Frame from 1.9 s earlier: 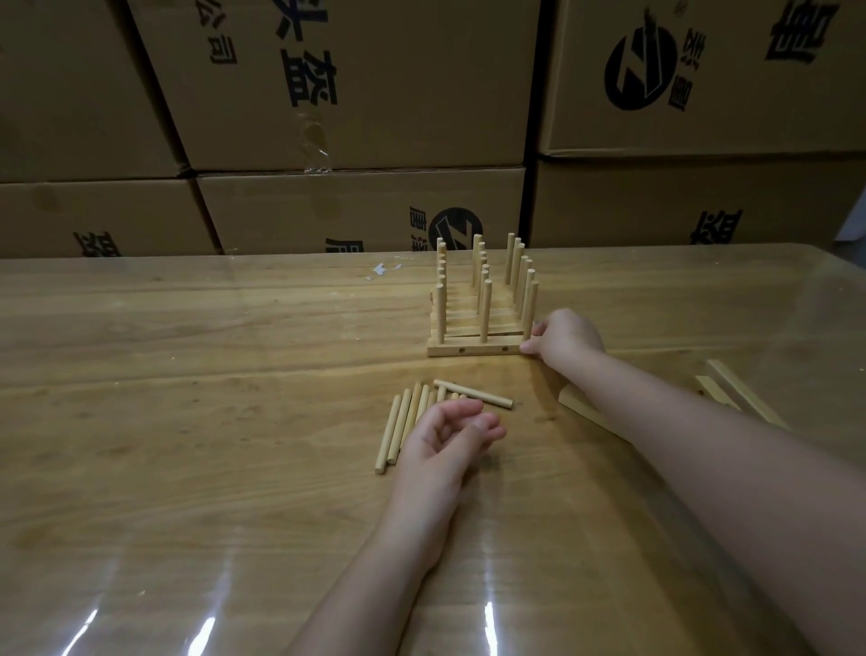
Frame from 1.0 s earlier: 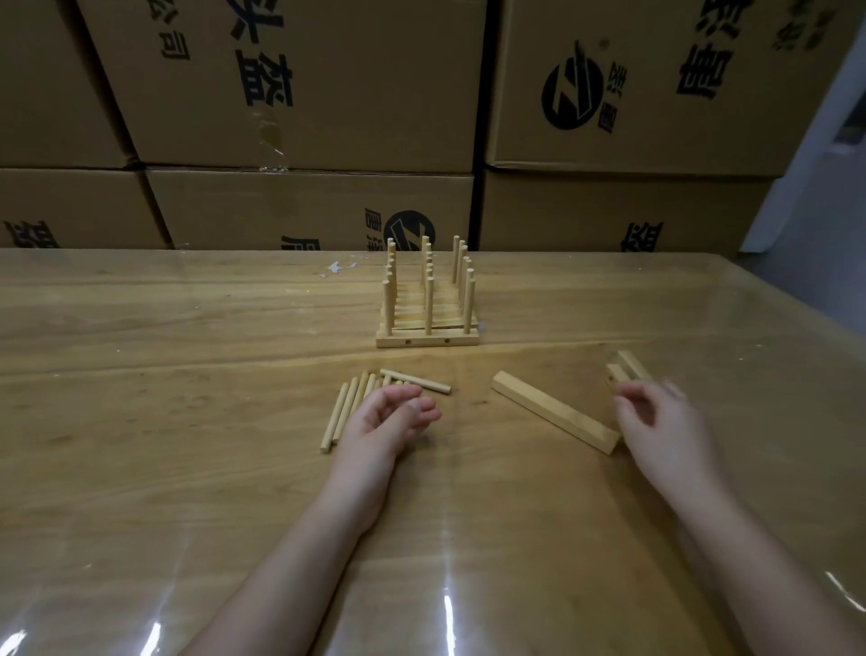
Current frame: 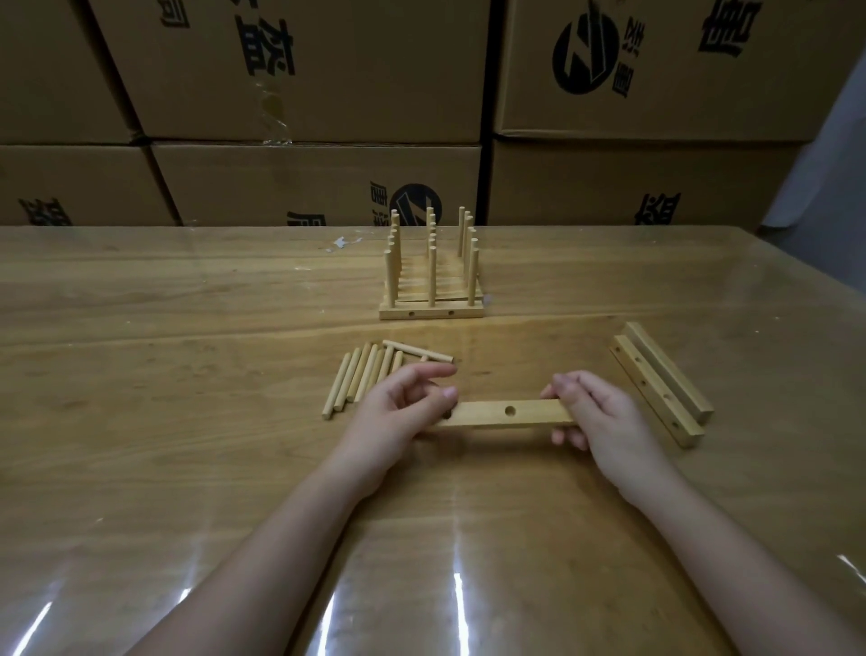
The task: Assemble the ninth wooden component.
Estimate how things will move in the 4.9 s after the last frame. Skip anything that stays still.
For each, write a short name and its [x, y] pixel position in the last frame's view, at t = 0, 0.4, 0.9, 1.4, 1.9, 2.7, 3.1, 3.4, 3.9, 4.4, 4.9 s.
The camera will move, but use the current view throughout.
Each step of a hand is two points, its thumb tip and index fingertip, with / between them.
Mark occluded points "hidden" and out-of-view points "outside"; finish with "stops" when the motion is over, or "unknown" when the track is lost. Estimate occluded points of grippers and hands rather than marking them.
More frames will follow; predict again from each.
wooden bar with holes: [506, 413] [489, 410] [455, 379] [403, 369] [407, 371] [388, 351] [423, 368] [426, 373] [435, 380] [439, 377] [446, 376]
wooden dowel: [418, 350] [418, 350] [418, 350] [440, 359] [451, 362] [498, 341] [509, 342] [506, 348] [488, 344] [495, 345] [497, 346]
left hand: [454, 393]/[458, 366] [413, 363]/[434, 367] [444, 377]/[452, 361] [401, 350]/[427, 347] [401, 352]/[430, 357] [390, 345]/[406, 339] [427, 368]/[446, 362] [424, 375]/[448, 364] [428, 378]/[451, 345] [440, 381]/[451, 343] [448, 388]/[457, 346]
right hand: [555, 375]/[540, 396] [541, 398]/[521, 391] [510, 412]/[498, 437] [467, 363]/[444, 360] [457, 375]/[458, 368] [499, 358]/[499, 334] [498, 355]/[499, 341] [498, 358]/[494, 344] [495, 353]/[478, 348] [504, 352]/[497, 336] [506, 353]/[501, 343]

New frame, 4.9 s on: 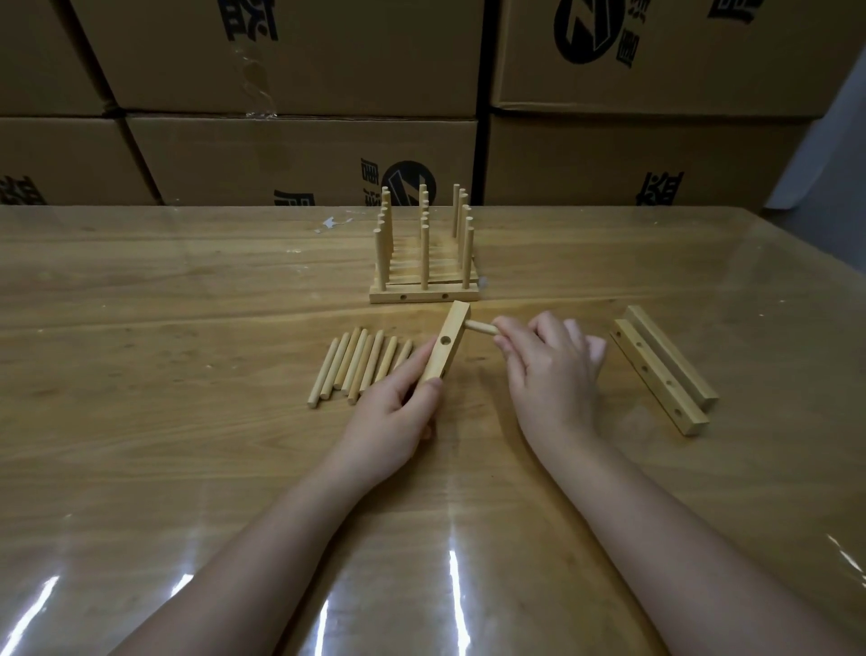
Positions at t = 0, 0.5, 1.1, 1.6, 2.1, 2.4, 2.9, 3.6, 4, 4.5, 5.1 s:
wooden bar with holes: [437, 363] [439, 364] [438, 364] [378, 344] [348, 339] [364, 342] [378, 345] [379, 344] [379, 343] [397, 349] [402, 354]
wooden dowel: [492, 330] [492, 334] [492, 335] [391, 254] [337, 253] [366, 256] [390, 262] [392, 259] [393, 258] [439, 270] [450, 281]
wooden dowel: [402, 356] [402, 356] [402, 356] [402, 356] [393, 362] [427, 366] [463, 370] [413, 445] [441, 407] [435, 350] [448, 347]
left hand: [440, 375]/[449, 330] [444, 378]/[448, 324] [439, 376]/[453, 330] [366, 336]/[394, 344] [334, 336]/[362, 335] [349, 337]/[375, 332] [366, 341]/[396, 337] [366, 339]/[387, 335] [367, 337]/[387, 330] [377, 340]/[404, 337] [394, 344]/[408, 344]
right hand: [502, 338]/[496, 327] [505, 338]/[498, 327] [494, 332]/[489, 310] [439, 385]/[428, 354] [404, 422]/[380, 385] [417, 406]/[441, 398] [485, 378]/[466, 350] [402, 425]/[420, 403] [425, 402]/[430, 392] [445, 355]/[433, 358] [461, 349]/[450, 333]

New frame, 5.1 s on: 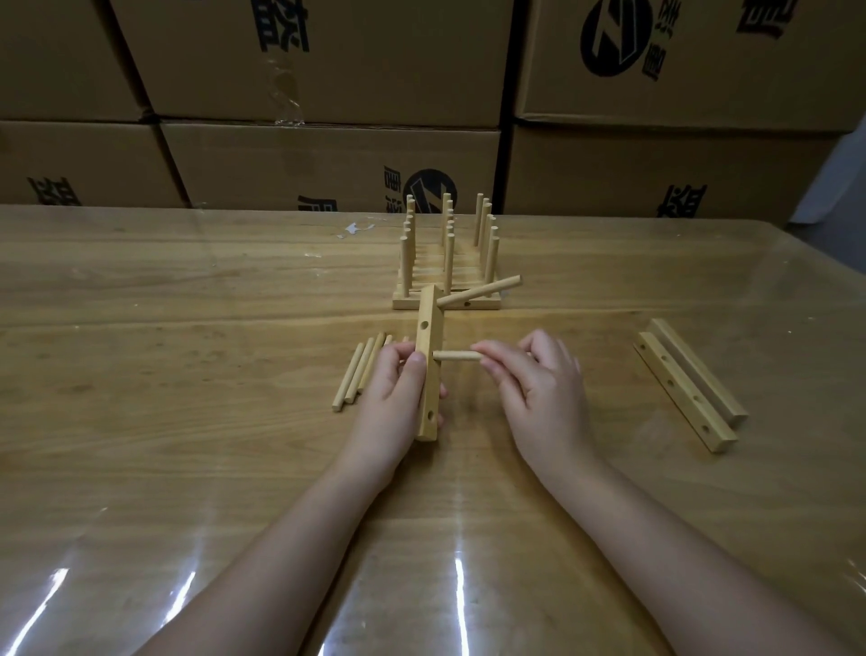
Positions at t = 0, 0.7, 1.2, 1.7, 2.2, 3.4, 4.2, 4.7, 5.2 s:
wooden bar with holes: [429, 361] [439, 365] [433, 362] [370, 341] [369, 343] [378, 340] [385, 341] [389, 343] [394, 343]
wooden dowel: [479, 291] [494, 302] [486, 294] [383, 251] [372, 258] [378, 257] [403, 260] [409, 263] [426, 266]
wooden dowel: [474, 356] [488, 360] [486, 350] [394, 304] [380, 300] [396, 297] [418, 312] [426, 314] [439, 322]
wooden dowel: [411, 364] [411, 364] [411, 364] [411, 364] [418, 374] [457, 375] [437, 385] [447, 380] [446, 382]
left hand: [421, 351]/[434, 352] [436, 362]/[441, 357] [424, 351]/[439, 348] [354, 334]/[371, 329] [355, 340]/[374, 333] [362, 334]/[382, 325] [370, 339]/[384, 327] [373, 336]/[387, 329] [378, 337]/[390, 327]
right hand: [487, 358]/[477, 341] [488, 356]/[485, 349] [506, 340]/[518, 288] [424, 434]/[404, 386] [404, 458]/[392, 403] [460, 380]/[451, 383] [451, 379]/[439, 373] [472, 372]/[447, 367] [470, 368]/[440, 368]

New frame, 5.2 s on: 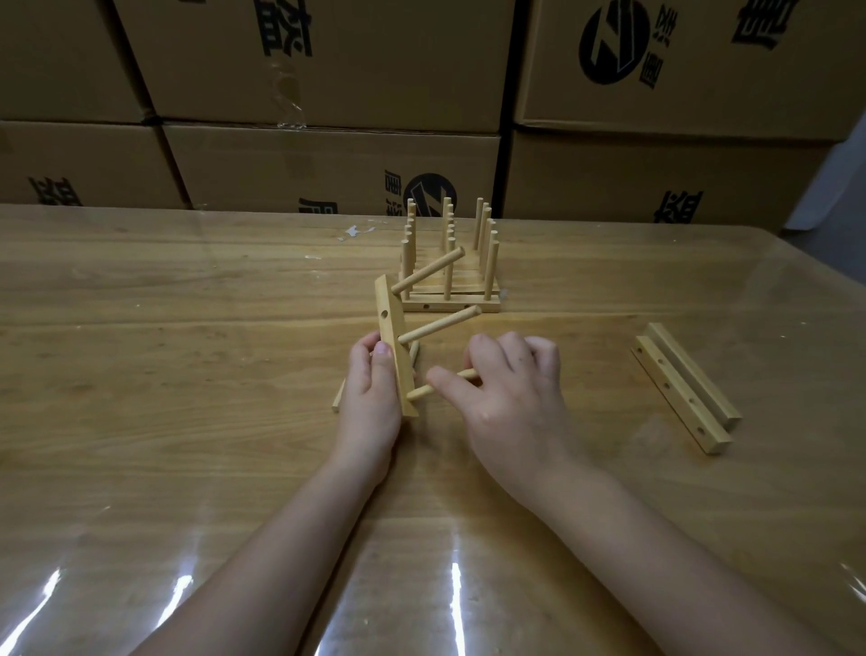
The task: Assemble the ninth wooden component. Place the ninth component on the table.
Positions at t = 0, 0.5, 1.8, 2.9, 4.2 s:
wooden bar with holes: [395, 345] [398, 345] [396, 346] [393, 339] [501, 359]
wooden dowel: [428, 269] [436, 273] [423, 268] [382, 255] [452, 308]
wooden dowel: [440, 325] [444, 329] [431, 321] [428, 294] [507, 314]
wooden dowel: [448, 383] [448, 388] [442, 371] [472, 332] [557, 321]
left hand: [380, 338]/[391, 329] [381, 342]/[392, 330] [380, 340]/[392, 330] [398, 339]/[404, 332] [455, 383]/[459, 371]
right hand: [471, 369]/[441, 370] [451, 377]/[439, 377] [465, 341]/[459, 343] [468, 355]/[489, 314] [555, 368]/[556, 354]

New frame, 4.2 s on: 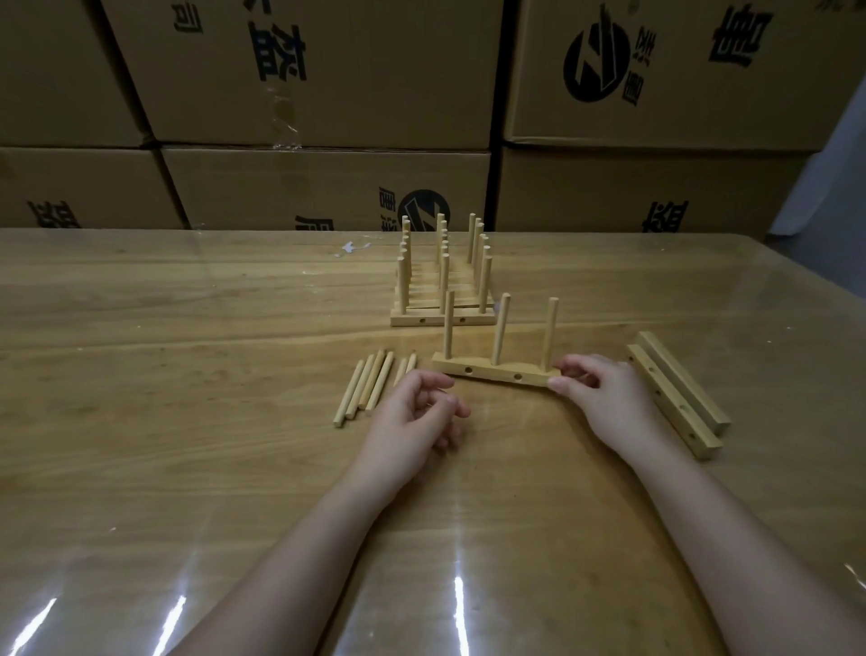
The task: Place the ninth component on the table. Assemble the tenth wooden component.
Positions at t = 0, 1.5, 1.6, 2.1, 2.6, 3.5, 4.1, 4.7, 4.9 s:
wooden bar with holes: [497, 372] [444, 329] stops
wooden bar with holes: [674, 402] [674, 402] [674, 402] [674, 402] [647, 363] [532, 362] [446, 361] [450, 381] [451, 389]
wooden dowel: [448, 325] [403, 298] stops
wooden dowel: [501, 329] [447, 294] stops
wooden dowel: [549, 334] [484, 288] stops
wooden dowel: [410, 365] [410, 365] [410, 365] [410, 365] [410, 365] [410, 365] [427, 367] [442, 369] [454, 369]
wooden dowel: [399, 373] [399, 373] [399, 373] [399, 373] [399, 373] [399, 373] [414, 373] [427, 373] [430, 377]
wooden dowel: [380, 381] [380, 381] [380, 381] [380, 381] [380, 381] [380, 381] [380, 381] [409, 365] [417, 369]
left hand: [453, 396]/[456, 384] [453, 394]/[457, 380] [455, 395]/[458, 381] [450, 395]/[453, 380] [446, 395]/[448, 375] [482, 413]/[488, 395] [447, 384]/[431, 373] [451, 398]/[429, 381] [451, 403]/[429, 381]
right hand: [550, 379]/[550, 364] [466, 325]/[498, 310] [460, 321]/[498, 307] [489, 340]/[496, 335] [637, 388]/[641, 376] [502, 419]/[474, 408] [537, 387]/[544, 351] [531, 390]/[529, 368] [518, 406]/[504, 376]

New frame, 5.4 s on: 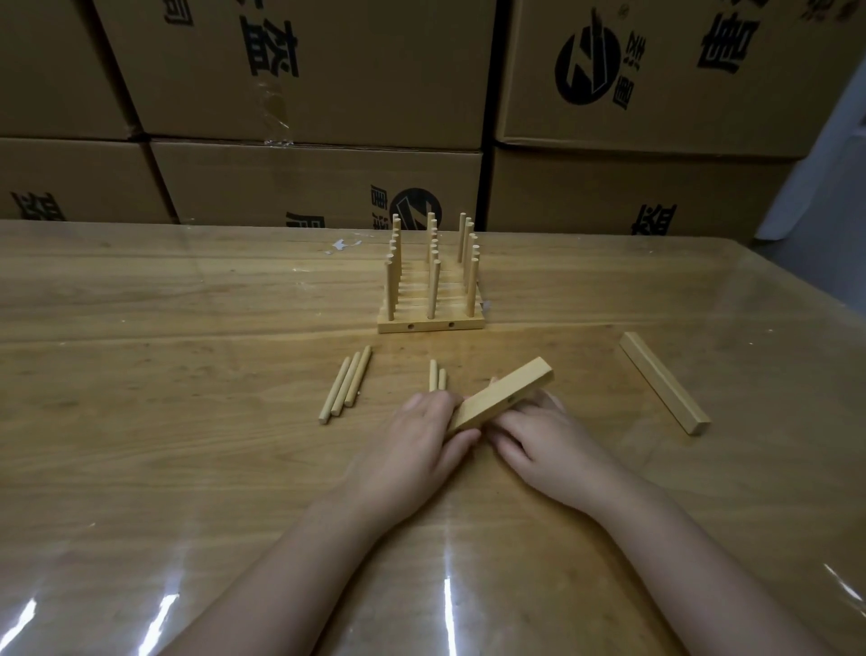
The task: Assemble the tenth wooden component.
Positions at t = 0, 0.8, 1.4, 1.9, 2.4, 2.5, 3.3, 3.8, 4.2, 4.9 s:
wooden bar with holes: [490, 400] [448, 367] [465, 388] [455, 380] [459, 381] [460, 381] [468, 383] [437, 365] [425, 366] [429, 369]
wooden dowel: [472, 365] [528, 364] [537, 355] [518, 371] [530, 370] [530, 370] [528, 371] [489, 324] [466, 304] [473, 309]
wooden dowel: [442, 381] [453, 408] [453, 408] [453, 408] [453, 408] [453, 408] [453, 408] [453, 408] [472, 396] [504, 417]
left hand: [479, 428]/[466, 402] [440, 388]/[453, 367] [453, 401]/[463, 382] [445, 393]/[455, 380] [453, 400]/[452, 363] [453, 401]/[452, 361] [460, 405]/[456, 362] [426, 377]/[433, 369] [413, 368]/[430, 366] [417, 372]/[434, 366]
right hand: [484, 427]/[458, 399] [532, 374]/[524, 359] [544, 368]/[543, 361] [523, 383]/[520, 376] [530, 378]/[525, 370] [532, 377]/[526, 369] [528, 375]/[529, 376] [544, 358]/[538, 336] [463, 435]/[462, 433] [501, 414]/[489, 406]

